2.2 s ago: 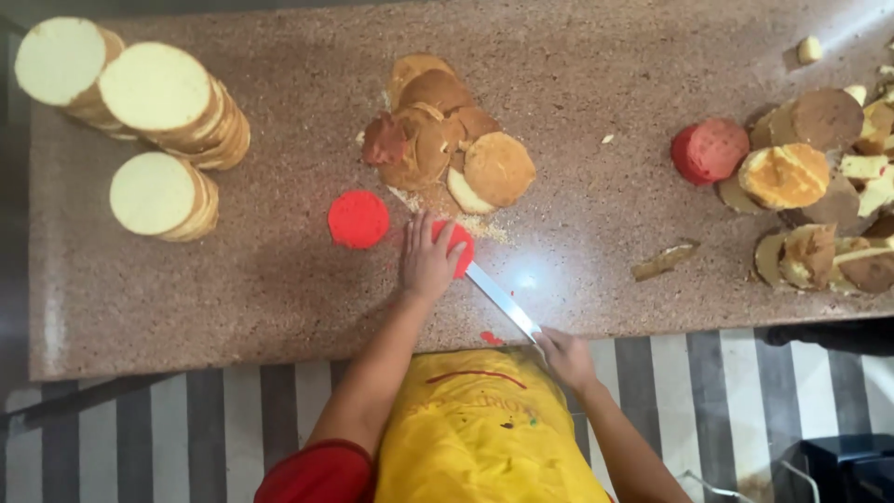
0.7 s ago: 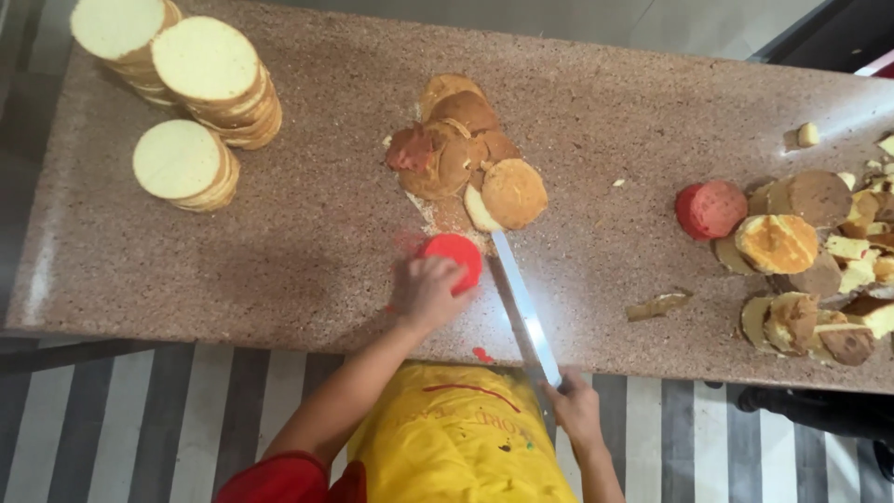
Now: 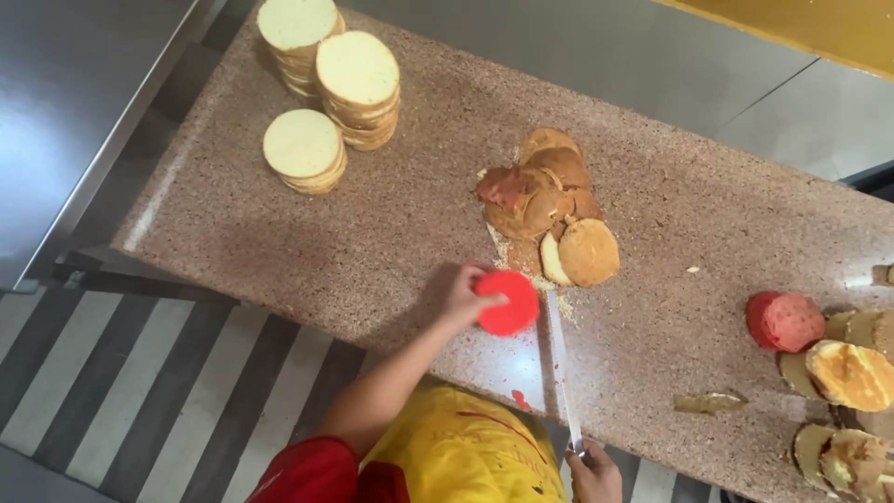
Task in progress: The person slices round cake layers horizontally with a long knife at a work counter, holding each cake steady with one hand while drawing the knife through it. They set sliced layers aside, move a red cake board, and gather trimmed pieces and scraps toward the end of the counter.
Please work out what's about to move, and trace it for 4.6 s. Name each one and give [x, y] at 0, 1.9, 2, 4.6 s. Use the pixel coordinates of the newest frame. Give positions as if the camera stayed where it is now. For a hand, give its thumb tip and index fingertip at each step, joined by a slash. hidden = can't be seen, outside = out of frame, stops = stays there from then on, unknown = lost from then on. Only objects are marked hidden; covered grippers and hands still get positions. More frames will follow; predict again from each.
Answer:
long knife with wooden handle: [566, 391] hidden [529, 414] hidden
thin red cake slice: [506, 300] [391, 192] stops
small bright red cake round: [507, 307] [394, 199] stops
thick red cake round: [782, 321] [586, 295] [398, 286] hidden
left hand: [507, 300]/[492, 283] [565, 303]/[542, 277] [380, 301]/[369, 283] unknown
right hand: [570, 452]/[570, 447] [556, 480]/[553, 472] [556, 438]/[553, 433] [455, 199]/[457, 202]

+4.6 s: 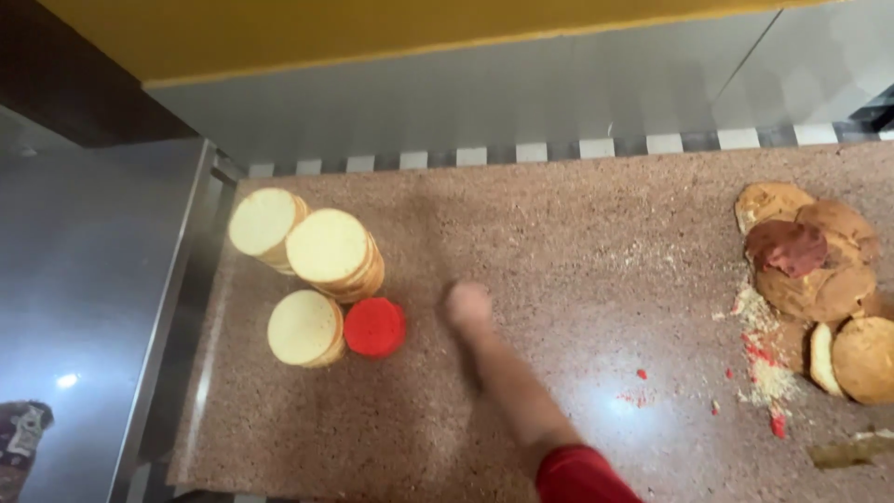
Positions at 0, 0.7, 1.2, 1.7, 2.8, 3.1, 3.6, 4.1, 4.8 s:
long knife with wooden handle: hidden [571, 357] [647, 373] [654, 459] [615, 474] [599, 481] outside [648, 487] outside
thick red cake round: hidden hidden [540, 434] [591, 419] [587, 413] [587, 411] [579, 413] [585, 412] [584, 406]
dull red cake crust: hidden hidden hidden hidden hidden hidden [646, 379] [678, 296] [678, 296]
right hand: [453, 301]/[457, 301] [592, 397]/[595, 399] [675, 405]/[661, 401] outside outside outside/[610, 500] outside outside outside

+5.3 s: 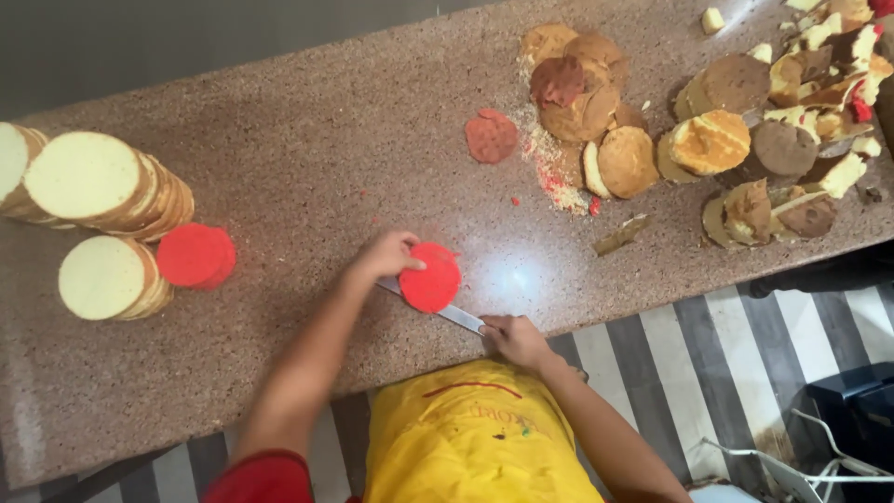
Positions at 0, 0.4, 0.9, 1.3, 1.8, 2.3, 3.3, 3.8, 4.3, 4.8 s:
long knife with wooden handle: [471, 323] [472, 340] [508, 303] [507, 310] [473, 303] [462, 332] [509, 307] [523, 315] [428, 336] [474, 230]
thick red cake round: [430, 277] [433, 271] [433, 271] [435, 270] [437, 269] [442, 274] [429, 258] [452, 275] [216, 236] [227, 251]
thin red cake slice: [429, 279] [432, 300] [357, 221] [346, 216] [346, 216] [346, 216] [432, 254] [455, 271] [214, 232] [222, 249]
left hand: [427, 266]/[420, 241] [429, 295]/[410, 264] [390, 247]/[376, 228] [457, 269]/[448, 242] [454, 259]/[439, 239] [434, 240]/[416, 224] [447, 263]/[425, 236] [452, 276]/[420, 246] [196, 237]/[193, 232] [205, 260]/[199, 250]
right hand: [482, 329]/[477, 324] [480, 345]/[475, 331] [526, 318]/[525, 308] [527, 337]/[525, 331] [493, 319]/[491, 322] [489, 347]/[488, 341] [540, 360]/[535, 346] [541, 357]/[534, 345] [446, 347]/[439, 334] [480, 260]/[483, 261]

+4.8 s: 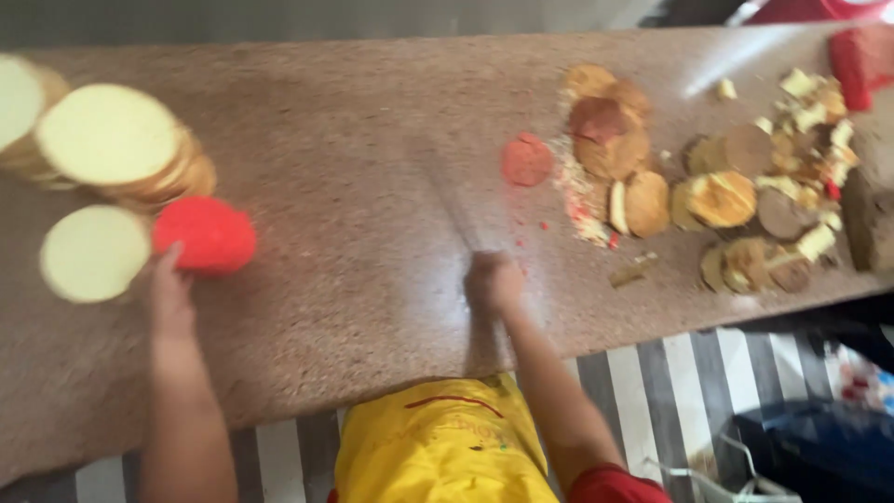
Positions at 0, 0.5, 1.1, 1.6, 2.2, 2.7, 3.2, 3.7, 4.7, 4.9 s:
long knife with wooden handle: [469, 238] [511, 210] [499, 237] [504, 257] [516, 267] [542, 286] [542, 286] [508, 268] [487, 318] [493, 329]
thick red cake round: [200, 236] [131, 223] stops
dull red cake crust: [527, 159] [533, 142] [515, 132] stops
thin red cake slice: [194, 233] [122, 221] stops
small yellow sponge cake round: [721, 198] [721, 198] [711, 174] [732, 195] [647, 203] [567, 290] [501, 295] [460, 275] [451, 284] [446, 283]
left hand: [178, 245]/[167, 233] [399, 269]/[380, 257] [676, 180]/[650, 152] [698, 201]/[656, 182] [579, 213]/[563, 196] [507, 310]/[489, 228] [501, 328]/[491, 245] [453, 318]/[449, 252] [453, 278]/[440, 245] [453, 271]/[437, 240]
right hand: [477, 268]/[478, 269] [527, 238]/[524, 239] [563, 318]/[556, 309] [546, 310]/[541, 292] [552, 280]/[546, 263] [527, 252]/[497, 239] [499, 258]/[488, 230] [532, 300]/[533, 294] [519, 354]/[514, 339] [523, 368]/[520, 352]

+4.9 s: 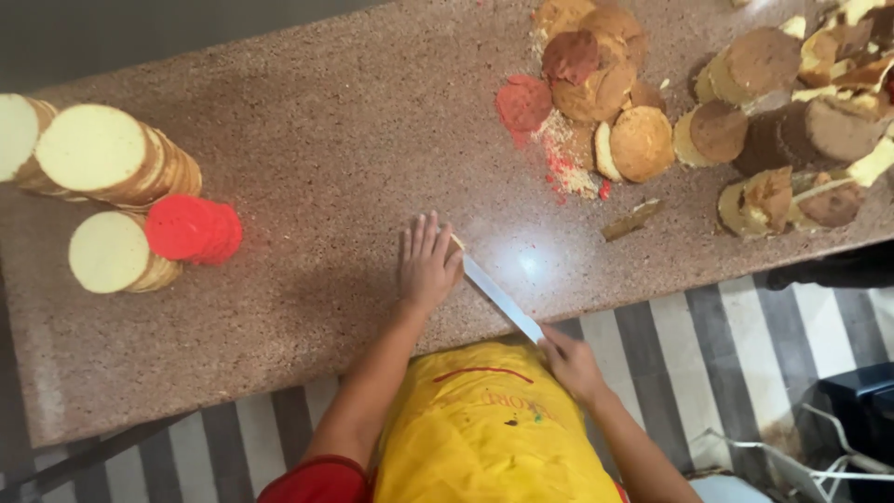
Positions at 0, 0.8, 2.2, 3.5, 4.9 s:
long knife with wooden handle: [510, 307] [451, 306] [508, 309] [443, 329] [496, 300]
yellow cake slice with browned edge: hidden hidden hidden [442, 261] [358, 201]
left hand: [461, 250]/[447, 221] [464, 254]/[439, 218] [456, 256]/[443, 236] [446, 270]/[429, 231] [463, 250]/[451, 232]
right hand: [541, 346]/[539, 330] [482, 322]/[474, 310] [532, 331]/[529, 318] [479, 337]/[476, 326] [525, 323]/[523, 316]

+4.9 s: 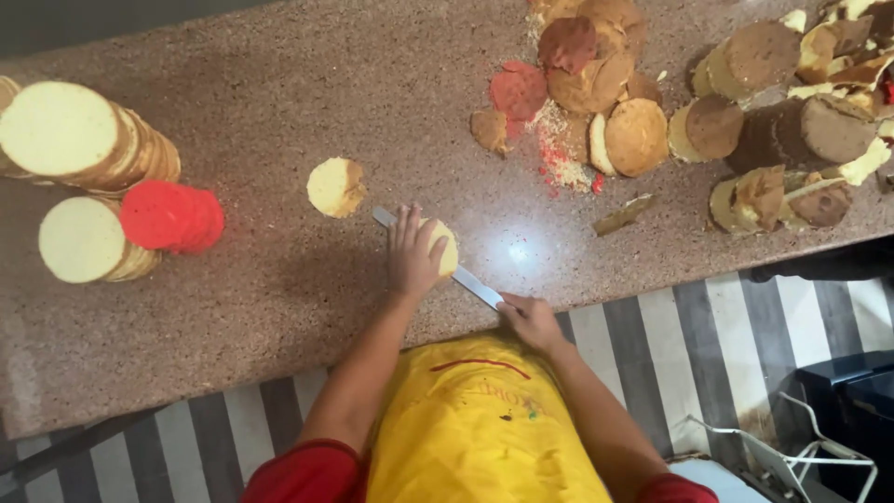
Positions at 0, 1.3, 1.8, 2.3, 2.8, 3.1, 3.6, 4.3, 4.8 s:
long knife with wooden handle: [479, 289] [506, 214] stops
small yellow sponge cake round: [430, 250] [443, 256] [450, 259] [439, 239] [442, 247] [440, 251] [432, 255] [439, 251] [431, 250]
yellow cake slice with browned edge: [337, 187] [349, 188] [340, 261] [324, 266] [367, 281] [371, 279] [429, 251] stops
left hand: [446, 239]/[434, 220] [355, 199]/[314, 166] [339, 271]/[330, 264] [327, 283]/[321, 276] [362, 289]/[356, 281] [369, 288]/[361, 278] [421, 271]/[426, 266] [426, 260]/[413, 236] [422, 257]/[408, 234]
right hand: [508, 312]/[505, 305] [515, 253]/[524, 235] [479, 269]/[487, 264] [469, 276]/[466, 277] [462, 242]/[467, 233] [464, 254]/[474, 253] [481, 266]/[479, 268] [463, 260]/[473, 248] [454, 258]/[456, 242]

